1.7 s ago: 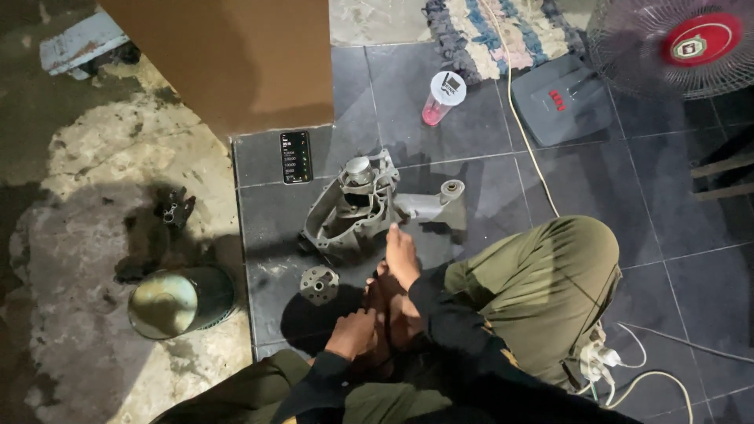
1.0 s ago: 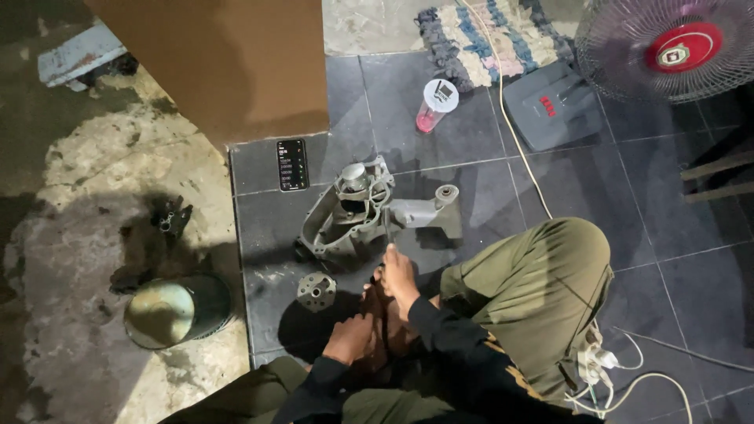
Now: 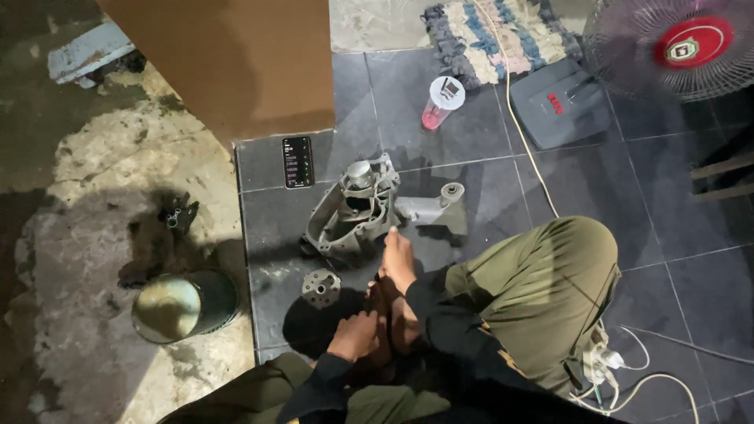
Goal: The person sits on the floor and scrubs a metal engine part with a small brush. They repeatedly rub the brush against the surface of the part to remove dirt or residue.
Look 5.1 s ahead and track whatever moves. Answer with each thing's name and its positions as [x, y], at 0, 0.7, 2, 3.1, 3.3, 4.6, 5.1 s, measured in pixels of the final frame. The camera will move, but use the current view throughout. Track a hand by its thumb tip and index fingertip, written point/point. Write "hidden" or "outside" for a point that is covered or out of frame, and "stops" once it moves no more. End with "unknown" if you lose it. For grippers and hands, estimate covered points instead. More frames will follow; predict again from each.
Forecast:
right hand: [393, 229]/[387, 249] [392, 236]/[387, 256] [396, 230]/[392, 252] [393, 225]/[391, 248] [392, 248]/[384, 271] [390, 238]/[389, 261] [390, 250]/[389, 274]

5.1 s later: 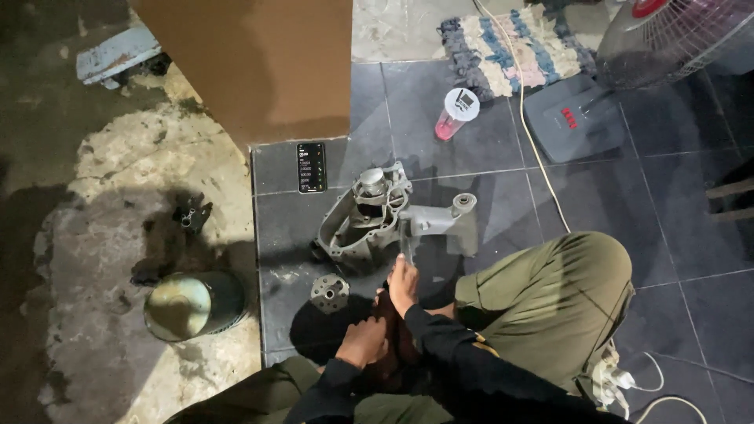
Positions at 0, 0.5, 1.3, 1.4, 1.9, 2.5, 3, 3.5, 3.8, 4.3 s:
right hand: [401, 256]/[399, 280] [403, 241]/[401, 264] [404, 244]/[403, 266] [403, 251]/[399, 274] [402, 248]/[393, 263] [403, 245]/[402, 267] [401, 258]/[397, 282] [401, 254]/[399, 276] [400, 255]/[399, 277] [396, 261]/[396, 283]

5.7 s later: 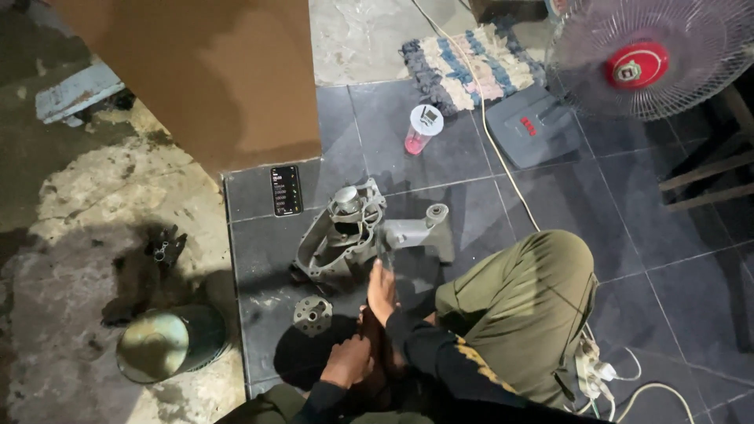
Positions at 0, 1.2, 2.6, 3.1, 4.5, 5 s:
left hand: [372, 358]/[365, 355] [371, 356]/[365, 352] [373, 361]/[368, 328] [366, 359]/[363, 361] stops
right hand: [379, 262]/[380, 283] [379, 274]/[377, 294] [379, 277]/[375, 300] [378, 258]/[379, 280] [376, 266]/[366, 281] [379, 259]/[376, 281]

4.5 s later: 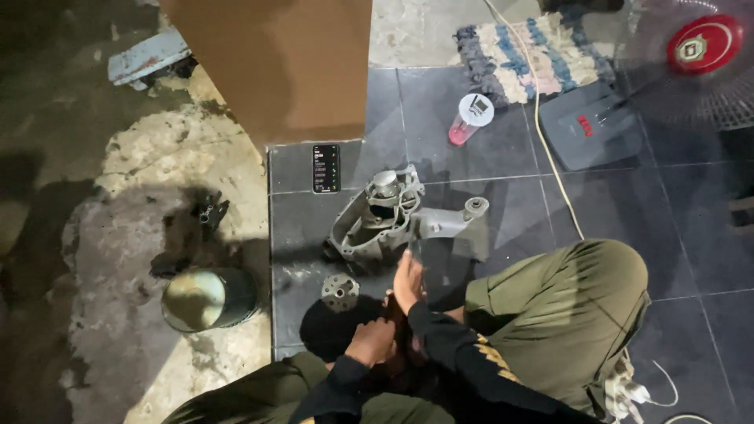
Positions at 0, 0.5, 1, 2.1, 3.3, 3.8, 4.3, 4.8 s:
right hand: [408, 252]/[396, 265] [412, 245]/[406, 267] [412, 255]/[409, 277] [411, 251]/[405, 272] [411, 253]/[406, 274] [410, 260]/[406, 282] [412, 247]/[410, 270] [413, 246]/[413, 266]

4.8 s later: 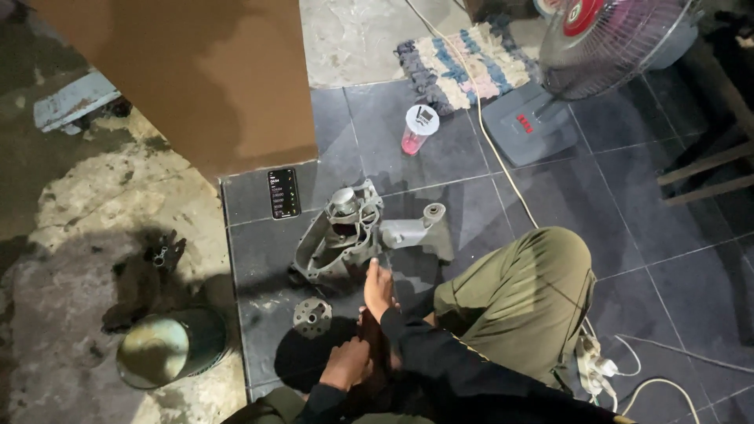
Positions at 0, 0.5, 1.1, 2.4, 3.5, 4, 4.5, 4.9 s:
small dark scrubbing brush: [378, 250] [380, 254] [378, 248] [377, 256] [381, 239] [377, 241] [381, 236] [380, 235]
left hand: [371, 361]/[364, 361] [371, 358]/[364, 357] [370, 357]/[364, 357] [368, 361]/[360, 365] [365, 367]/[365, 361] [360, 365]/[362, 356] [357, 369]/[362, 358] [365, 367]/[363, 358]
right hand: [375, 261]/[378, 281] [376, 269]/[375, 290] [375, 261]/[374, 284] [374, 268]/[374, 293] [381, 234]/[370, 252] [377, 248]/[368, 270] [381, 240]/[372, 261] [381, 239]/[372, 260]

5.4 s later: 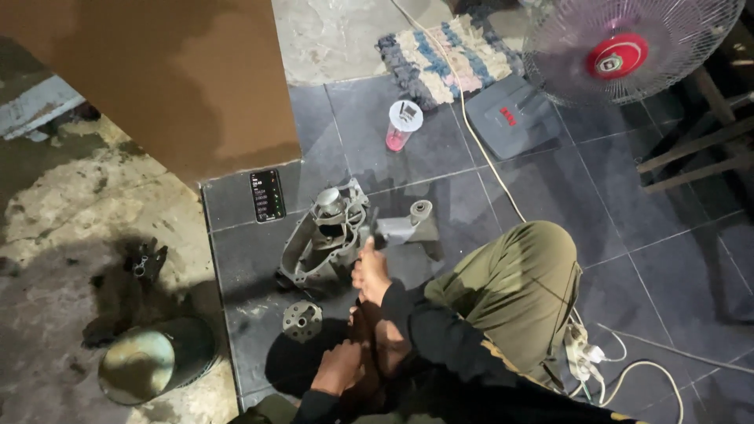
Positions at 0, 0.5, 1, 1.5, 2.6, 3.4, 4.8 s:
small dark scrubbing brush: [370, 231] [363, 244] [363, 256] [363, 251] [363, 248] [364, 236] [374, 231]
right hand: [372, 237]/[364, 257] [364, 249]/[363, 277] [363, 264]/[361, 289] [361, 262]/[367, 288] [365, 258]/[362, 286] [366, 244]/[366, 270] [375, 227]/[364, 246]

